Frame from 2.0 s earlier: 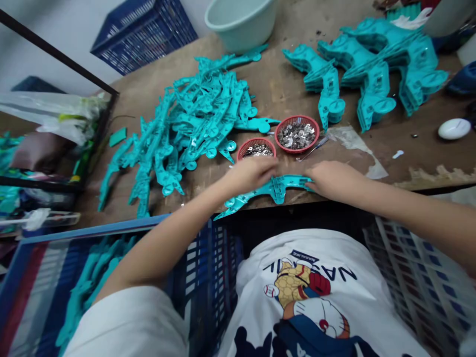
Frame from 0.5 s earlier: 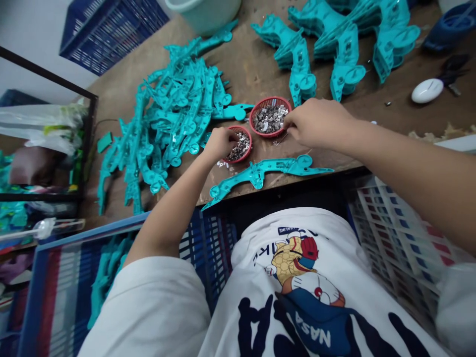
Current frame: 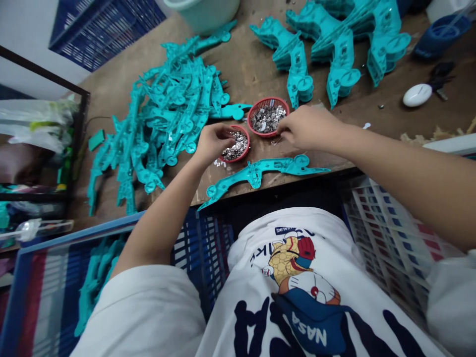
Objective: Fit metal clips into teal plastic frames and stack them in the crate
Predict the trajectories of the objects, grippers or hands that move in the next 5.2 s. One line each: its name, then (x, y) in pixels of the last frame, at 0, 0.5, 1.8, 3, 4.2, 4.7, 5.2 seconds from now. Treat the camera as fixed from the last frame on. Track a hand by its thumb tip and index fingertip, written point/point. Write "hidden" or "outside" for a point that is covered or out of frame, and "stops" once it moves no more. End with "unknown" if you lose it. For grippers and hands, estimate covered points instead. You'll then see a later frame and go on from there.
teal plastic frame: (254, 173) (254, 173) (254, 175) (251, 174) (248, 174) stops
left hand: (233, 144)/(232, 135) (249, 154)/(247, 157) (268, 188)/(280, 170) (270, 188)/(281, 170) (270, 188)/(282, 169) (270, 189)/(282, 166) (269, 187)/(280, 165)
right hand: (280, 135)/(277, 136) (257, 149)/(248, 151) (275, 165)/(275, 166) (275, 165)/(276, 167) (277, 164)/(276, 166) (279, 164)/(279, 167) (295, 130)/(294, 128)

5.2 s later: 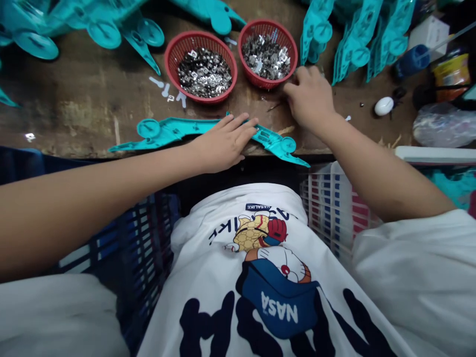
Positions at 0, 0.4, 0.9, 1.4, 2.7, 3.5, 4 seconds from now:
teal plastic frame: (214, 130) (214, 131) (211, 128) (221, 131) (222, 131) (225, 138) (230, 144)
small screwdriver: (286, 97) (273, 132) (268, 136) (282, 112) (280, 113) (280, 120) (279, 122)
left hand: (239, 157)/(260, 133) (246, 155)/(260, 117) (248, 149)/(265, 126) (242, 147)/(262, 117) (243, 145)/(259, 131) (241, 150)/(252, 134) (240, 136)/(244, 134)
right hand: (289, 95)/(283, 94) (278, 137)/(274, 138) (272, 141)/(270, 144) (274, 122)/(275, 123) (259, 125)/(262, 117) (274, 123)/(273, 123) (258, 156)/(261, 142)

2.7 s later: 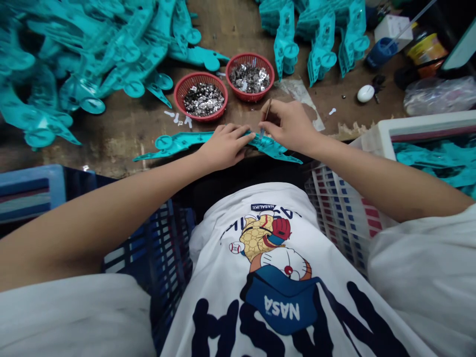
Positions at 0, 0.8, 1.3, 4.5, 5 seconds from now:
teal plastic frame: (223, 141) (226, 147) (231, 150) hidden hidden
teal plastic frame: hidden hidden hidden (226, 123) (232, 131)
small screwdriver: (266, 114) (271, 123) (273, 98) stops
left hand: (242, 150)/(255, 136) (241, 154)/(250, 139) (239, 142)/(243, 141) (211, 147)/(207, 104) (196, 144)/(192, 132)
right hand: (252, 128)/(253, 122) (267, 126)/(267, 127) (257, 156)/(258, 145) (265, 130)/(246, 115) unknown

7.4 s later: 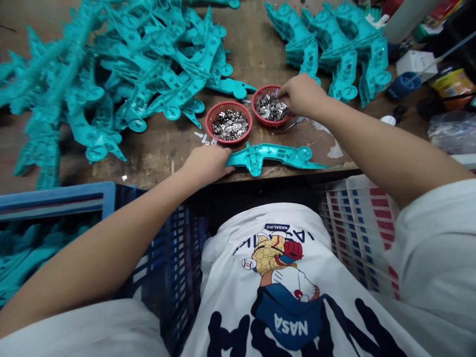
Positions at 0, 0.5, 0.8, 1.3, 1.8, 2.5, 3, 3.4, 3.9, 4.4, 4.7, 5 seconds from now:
left hand: (228, 168)/(224, 159) (233, 168)/(229, 161) (233, 168)/(230, 159) (235, 167)/(231, 158) (234, 166)/(229, 158) (232, 167)/(229, 155) (225, 144)/(218, 139) (221, 124)/(214, 124) (218, 120)/(214, 122) stops
right hand: (278, 101)/(276, 99) (279, 103)/(277, 104) (285, 96)/(282, 95) (286, 105)/(281, 101) (282, 155)/(286, 146) (279, 152)/(278, 150) unknown

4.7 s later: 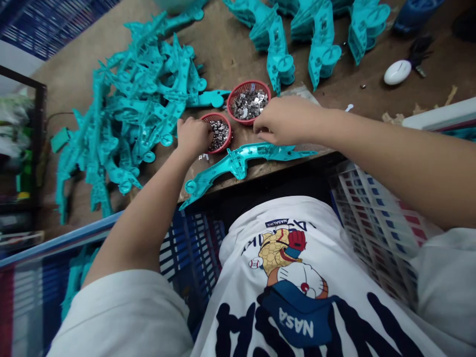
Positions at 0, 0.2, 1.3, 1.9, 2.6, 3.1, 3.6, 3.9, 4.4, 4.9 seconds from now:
teal plastic frame: (237, 162) (237, 162) (249, 159) (244, 165) (243, 160) (244, 159) (243, 160) (244, 159) (240, 160) (239, 161)
small screwdriver: (273, 115) (273, 115) (273, 115) (273, 115) (264, 140) (267, 148) (263, 152) (263, 148) (256, 129) (255, 126)
left hand: (209, 132)/(208, 136) (208, 131)/(207, 138) (258, 174)/(263, 148) (254, 177)/(264, 149) (251, 177)/(249, 140) (244, 178)/(251, 144) (248, 180)/(256, 148) (245, 178)/(252, 143) (244, 178)/(254, 147) (245, 179)/(255, 148)
right hand: (260, 134)/(257, 134) (261, 135)/(257, 136) (260, 145)/(258, 150) (260, 145)/(255, 148) (273, 142)/(267, 140) (269, 150)/(269, 151) (269, 149)/(268, 152) (271, 145)/(269, 148) (254, 142)/(248, 142) (251, 144)/(247, 145)

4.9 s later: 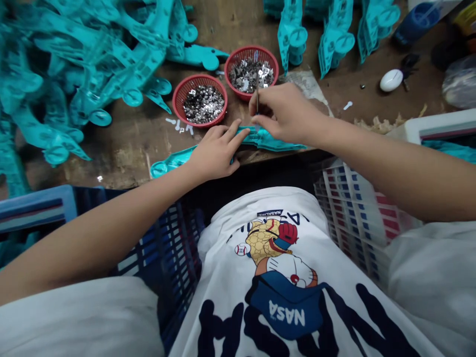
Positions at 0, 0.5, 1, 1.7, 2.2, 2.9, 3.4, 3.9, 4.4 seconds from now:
teal plastic frame: hidden hidden hidden outside (131, 62) (230, 142) (235, 142) stops
small screwdriver: (257, 102) (266, 89) hidden hidden hidden (280, 95) stops
left hand: (234, 163)/(249, 129) (234, 162)/(246, 130) (241, 159)/(244, 126) (156, 36)/(112, 17) (268, 134)/(286, 76) (201, 154)/(199, 142) (207, 155)/(205, 145) (214, 155)/(208, 139) (213, 155)/(212, 136)
right hand: (251, 122)/(244, 123) (259, 111)/(258, 108) (258, 146)/(249, 131) (251, 93)/(246, 77) (260, 102)/(244, 59) (258, 143)/(256, 128) (255, 78)/(250, 79) (251, 85)/(253, 83) (255, 73)/(255, 71)

